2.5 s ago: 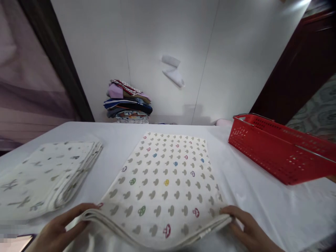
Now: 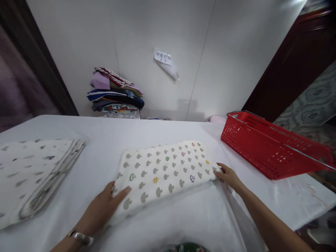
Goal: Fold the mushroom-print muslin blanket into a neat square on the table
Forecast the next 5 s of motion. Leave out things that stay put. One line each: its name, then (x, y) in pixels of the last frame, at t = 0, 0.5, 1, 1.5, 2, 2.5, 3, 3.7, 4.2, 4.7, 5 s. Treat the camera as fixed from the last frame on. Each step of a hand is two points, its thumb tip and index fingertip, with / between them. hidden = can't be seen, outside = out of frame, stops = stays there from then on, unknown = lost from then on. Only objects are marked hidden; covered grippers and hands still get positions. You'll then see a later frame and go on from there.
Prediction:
mushroom-print muslin blanket: (165, 172) (168, 171) (170, 171) (168, 172) (164, 172) (165, 172) (178, 165) stops
left hand: (127, 189)/(119, 186) (129, 174)/(119, 171) (130, 156)/(124, 165) (129, 157)/(121, 162) (128, 160)/(121, 169) (128, 162)/(120, 170) (146, 165)/(142, 170) (143, 164)/(147, 163) (145, 166)/(152, 164) stops
right hand: (215, 171)/(216, 164) (215, 166)/(215, 161) (205, 156)/(209, 152) (202, 153)/(205, 153) (203, 157)/(205, 157) (203, 147)/(205, 145) (193, 147)/(192, 143) (177, 144)/(173, 142) (174, 146)/(172, 146) stops

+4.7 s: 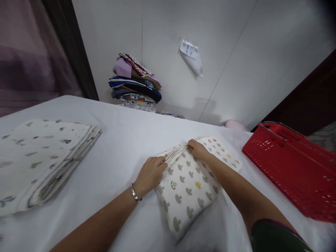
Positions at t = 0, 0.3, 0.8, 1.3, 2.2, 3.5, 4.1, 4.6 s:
mushroom-print muslin blanket: (193, 175) (193, 174) (193, 174) (192, 173) (192, 175) (199, 172) (200, 176) (197, 176)
left hand: (160, 168)/(167, 169) (160, 168)/(167, 169) (163, 167)/(166, 167) (157, 158)/(157, 160) (157, 160)/(158, 157) (156, 157)/(155, 156) (173, 222)/(167, 230) (181, 233)/(172, 215)
right hand: (190, 148)/(187, 148) (190, 148)/(186, 147) (190, 147)/(186, 147) (187, 146)/(183, 146) (187, 147)/(184, 147) (167, 197)/(163, 182) (201, 197)/(198, 185) (201, 197)/(197, 184)

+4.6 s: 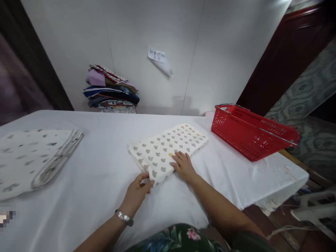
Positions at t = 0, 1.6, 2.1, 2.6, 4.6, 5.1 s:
mushroom-print muslin blanket: (167, 148) (166, 150) (165, 160) (165, 160) (170, 155) (156, 159)
right hand: (173, 164)/(171, 157) (203, 137)/(204, 133) (209, 146)/(209, 143) (193, 141)/(191, 134) unknown

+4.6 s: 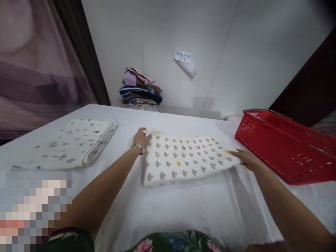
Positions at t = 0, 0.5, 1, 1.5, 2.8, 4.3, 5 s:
mushroom-print muslin blanket: (188, 155) (174, 157) (180, 159) (180, 159) (173, 157) (177, 159) (176, 159)
left hand: (150, 136)/(145, 130) (139, 148)/(134, 143) (139, 174)/(152, 163) (130, 182)/(144, 169) (149, 166)/(151, 154) (146, 137)/(141, 135) (141, 136)/(137, 138)

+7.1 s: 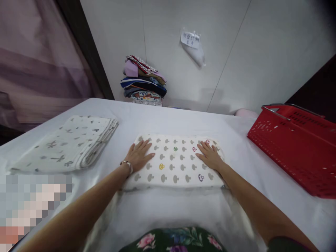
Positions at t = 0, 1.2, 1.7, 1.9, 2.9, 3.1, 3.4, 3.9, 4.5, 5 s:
mushroom-print muslin blanket: (174, 161) (174, 161) (174, 161) (174, 161) (174, 161) (174, 161) (174, 161) (179, 168) (179, 170) (177, 140)
left hand: (154, 154)/(153, 144) (135, 184)/(148, 171) (126, 183)/(142, 171) (126, 186)/(144, 175) (134, 196)/(148, 181) (118, 203)/(136, 184) (135, 180)/(137, 168) (136, 149)/(134, 148) (140, 142)/(140, 147) (140, 124)/(139, 126)
right hand: (197, 154)/(197, 145) (221, 184)/(219, 170) (235, 184)/(221, 171) (234, 187)/(220, 174) (194, 192)/(179, 182) (189, 194)/(179, 180) (184, 186)/(180, 172) (217, 155)/(224, 150) (216, 152)/(218, 149) (215, 132)/(220, 128)

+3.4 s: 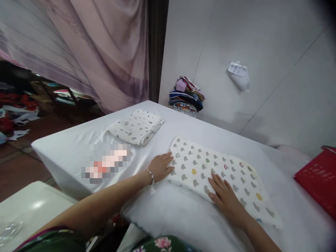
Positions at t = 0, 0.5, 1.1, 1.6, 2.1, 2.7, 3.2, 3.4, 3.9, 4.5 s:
mushroom-print muslin blanket: (216, 174) (211, 173) (212, 173) (214, 147) (211, 147) (220, 161) (219, 161) (219, 160) (220, 160) (219, 157)
left hand: (173, 167)/(174, 159) (176, 144)/(172, 143) (180, 140)/(177, 143) (183, 125)/(181, 127) (175, 136)/(174, 141) (187, 162)/(182, 160) (184, 150)/(185, 149) (184, 152)/(184, 149) (186, 143)/(183, 142) (185, 141)/(183, 138)
right hand: (212, 193)/(209, 179) (251, 179)/(260, 178) (252, 174)/(252, 174) (252, 154)/(259, 152) (252, 166)/(256, 165) (260, 170)/(268, 166) (184, 147)/(187, 146) (186, 147)/(187, 147) (188, 146)/(188, 146) (188, 145)/(189, 142)

